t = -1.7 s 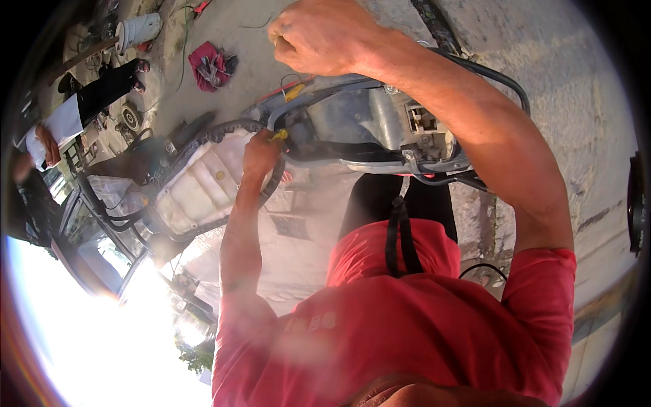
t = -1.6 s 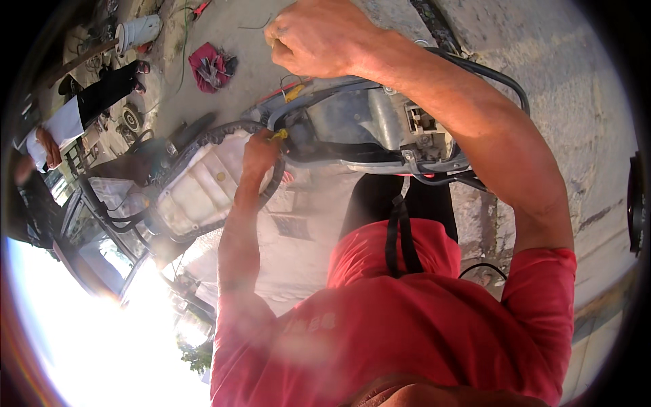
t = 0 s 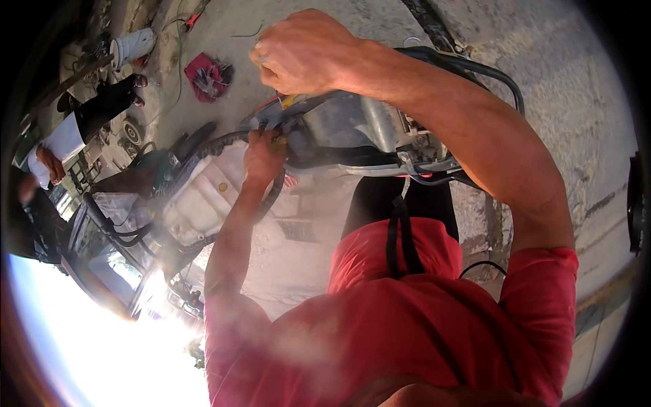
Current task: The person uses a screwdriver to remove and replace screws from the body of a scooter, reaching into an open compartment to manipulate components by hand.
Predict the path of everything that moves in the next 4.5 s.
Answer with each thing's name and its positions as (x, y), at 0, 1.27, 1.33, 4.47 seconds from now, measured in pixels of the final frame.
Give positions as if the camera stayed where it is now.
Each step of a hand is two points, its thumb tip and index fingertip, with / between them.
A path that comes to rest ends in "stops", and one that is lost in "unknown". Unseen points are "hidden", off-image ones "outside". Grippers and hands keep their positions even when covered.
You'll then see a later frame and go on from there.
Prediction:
yellow-handled screwdriver: (279, 140) (276, 95) (280, 94) (303, 83)
left hand: (281, 145)/(275, 135) (289, 133)/(280, 110) (290, 129)/(282, 111) (267, 165)/(253, 152)
right hand: (277, 68)/(287, 66) (245, 84)/(288, 87) (243, 75)/(287, 82) (266, 74)/(305, 70)

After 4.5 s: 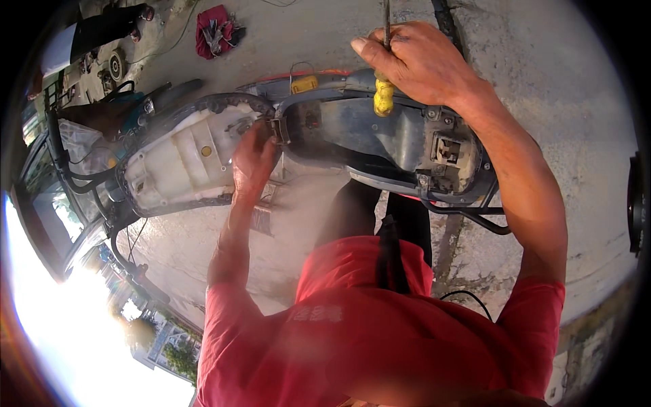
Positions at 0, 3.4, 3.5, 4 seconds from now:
yellow-handled screwdriver: (384, 73) (492, 136) (491, 132) (486, 134)
left hand: (272, 142)/(258, 123) (292, 208)/(293, 217) (296, 210)/(299, 218) (304, 210)/(308, 219)
right hand: (359, 45)/(384, 62) (490, 142)/(490, 144) (492, 139)/(492, 137) (485, 138)/(489, 131)

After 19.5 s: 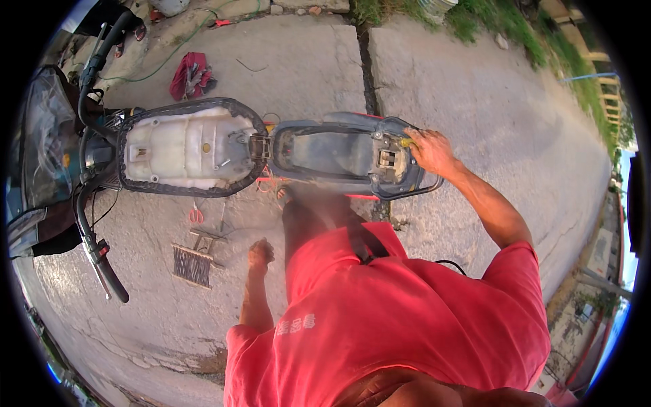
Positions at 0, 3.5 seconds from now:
yellow-handled screwdriver: (409, 142) (414, 184)
left hand: (263, 238)/(267, 244) (257, 222)/(258, 229)
right hand: (410, 144)/(410, 128) (412, 185)/(418, 181)

